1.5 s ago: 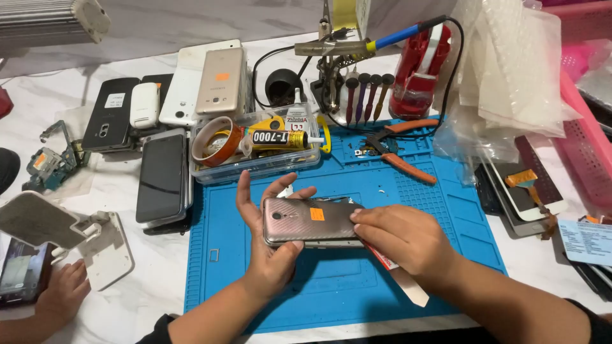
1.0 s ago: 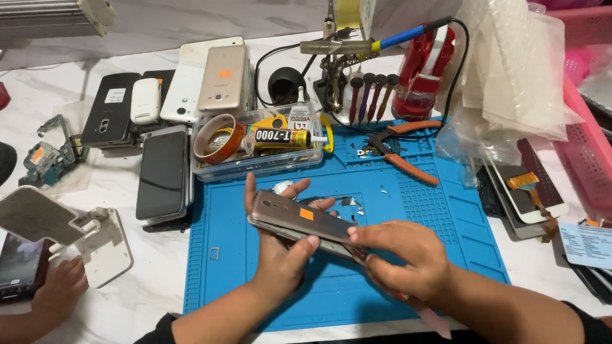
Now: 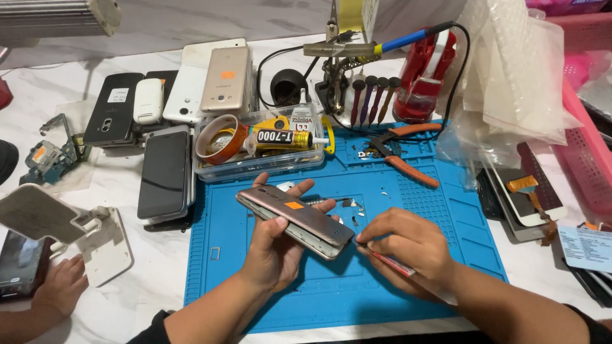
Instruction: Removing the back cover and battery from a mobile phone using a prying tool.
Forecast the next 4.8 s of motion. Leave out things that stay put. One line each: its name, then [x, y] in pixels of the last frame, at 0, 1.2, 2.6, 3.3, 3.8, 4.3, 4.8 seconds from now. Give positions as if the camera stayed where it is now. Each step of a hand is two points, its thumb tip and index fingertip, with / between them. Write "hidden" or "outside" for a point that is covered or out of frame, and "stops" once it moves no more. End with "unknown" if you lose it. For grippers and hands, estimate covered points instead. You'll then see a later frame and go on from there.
smartphone with grey inner frame: [293, 232] [307, 235] [315, 244] [306, 236] [312, 243] [317, 247] [317, 249]
phone back cover, black inside: [296, 212] [395, 201] [358, 211] stops
Advan phone battery: hidden [310, 243] [316, 254] [310, 243] [317, 251] [336, 238] [379, 296]
flat metal prying tool with red and white label: [402, 269] [483, 169] [405, 234] [323, 283] [325, 284] [358, 264] [384, 265]
left hand: [284, 220]/[271, 175] [274, 198]/[335, 183] [279, 202]/[347, 205] [267, 197]/[336, 196] [279, 211]/[345, 215] [287, 205]/[345, 217] [285, 203]/[348, 220]
right hand: [357, 253]/[374, 253] [436, 162]/[444, 169] [379, 231]/[375, 220] [334, 308]/[331, 291] [330, 305]/[344, 305] [364, 284]/[366, 289] [351, 242]/[347, 231]

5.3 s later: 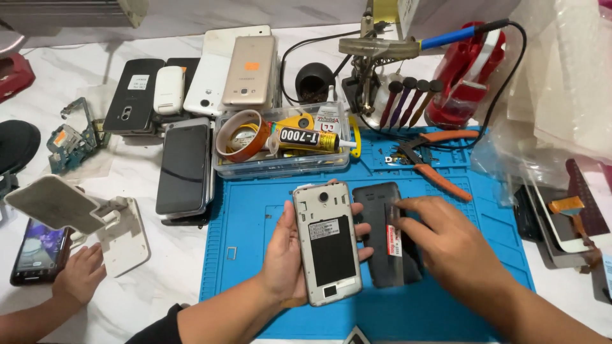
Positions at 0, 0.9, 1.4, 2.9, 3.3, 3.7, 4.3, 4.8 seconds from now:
smartphone with grey inner frame: [327, 244] [323, 234] [330, 239] [310, 249] [325, 254] [344, 252] [341, 258] [337, 268]
Advan phone battery: [357, 336] [350, 325] [360, 335] [355, 253] [345, 271] [353, 262] [353, 275] [391, 245]
flat metal prying tool with red and white label: [394, 239] [419, 222] stops
left hand: [287, 201]/[337, 185] [288, 196]/[341, 181] [316, 212]/[310, 172] [263, 210]/[310, 178] [282, 214]/[334, 189] [311, 239]/[379, 233] [304, 266]/[370, 224] [340, 276]/[368, 225]
right hand: [405, 233]/[397, 220] [353, 339]/[338, 329] [363, 334]/[389, 322] [376, 276]/[368, 243] [364, 303]/[349, 247] [357, 294]/[363, 240] [357, 299]/[364, 274] [421, 270]/[400, 259]

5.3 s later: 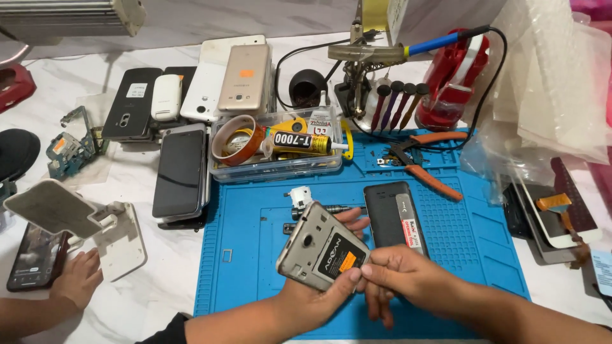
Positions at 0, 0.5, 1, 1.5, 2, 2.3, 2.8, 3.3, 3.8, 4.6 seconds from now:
smartphone with grey inner frame: [325, 252] [338, 270] [356, 263] [360, 266] stops
Advan phone battery: [340, 258] [345, 272] hidden hidden hidden hidden hidden hidden hidden hidden
left hand: [358, 267]/[345, 212] [336, 282]/[343, 218] [363, 272]/[349, 206] [373, 283]/[350, 203] stops
right hand: [360, 268]/[363, 291] [352, 286]/[369, 284] [371, 272]/[375, 276] [375, 275]/[381, 289] [376, 274]/[387, 290] stops

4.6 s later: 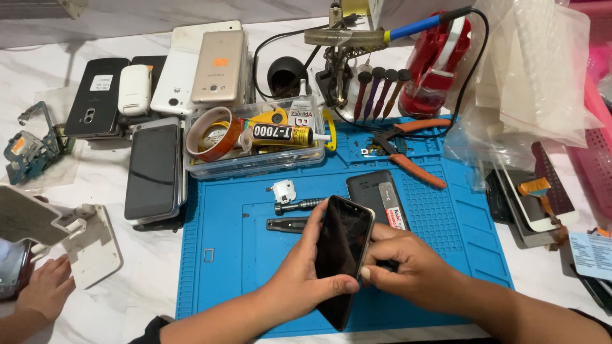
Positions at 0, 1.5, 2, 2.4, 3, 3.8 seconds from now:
left hand: [357, 278]/[328, 196] [356, 280]/[329, 197] [358, 280]/[328, 198] [358, 280]/[329, 197] [347, 281]/[330, 199] [342, 291]/[331, 200]
right hand: [359, 267]/[374, 283] [359, 269]/[370, 285] [359, 270]/[369, 285] [359, 271]/[374, 284] [358, 273]/[365, 289] [351, 282]/[353, 222]

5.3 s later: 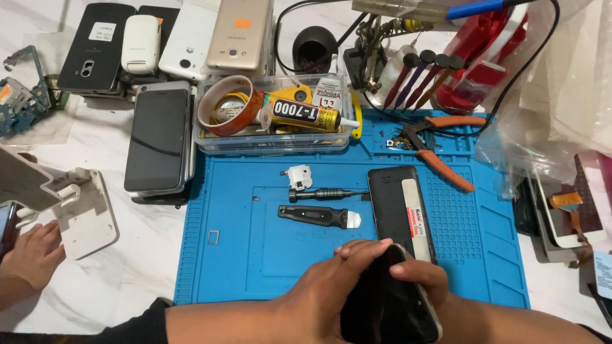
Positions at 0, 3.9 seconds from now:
smartphone with grey inner frame: [387, 301] [385, 289]
left hand: outside/[386, 239] outside/[383, 225]
right hand: [418, 334]/[390, 271] [402, 338]/[393, 253]

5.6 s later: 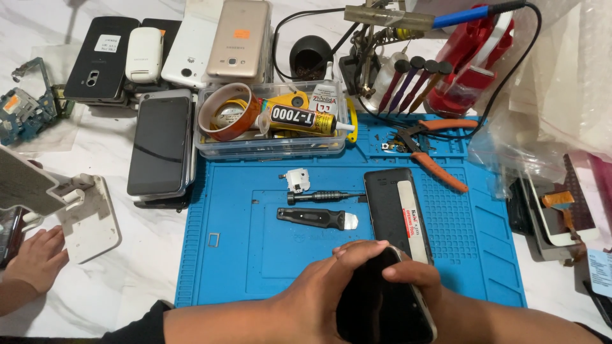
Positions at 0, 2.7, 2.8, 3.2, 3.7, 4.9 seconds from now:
smartphone with grey inner frame: [382, 301] [382, 307] [382, 307] [383, 309] [382, 300] [375, 271]
left hand: outside/[384, 239] outside/[384, 245] outside/[384, 245] outside/[385, 249] outside/[379, 237] [391, 312]/[369, 217]

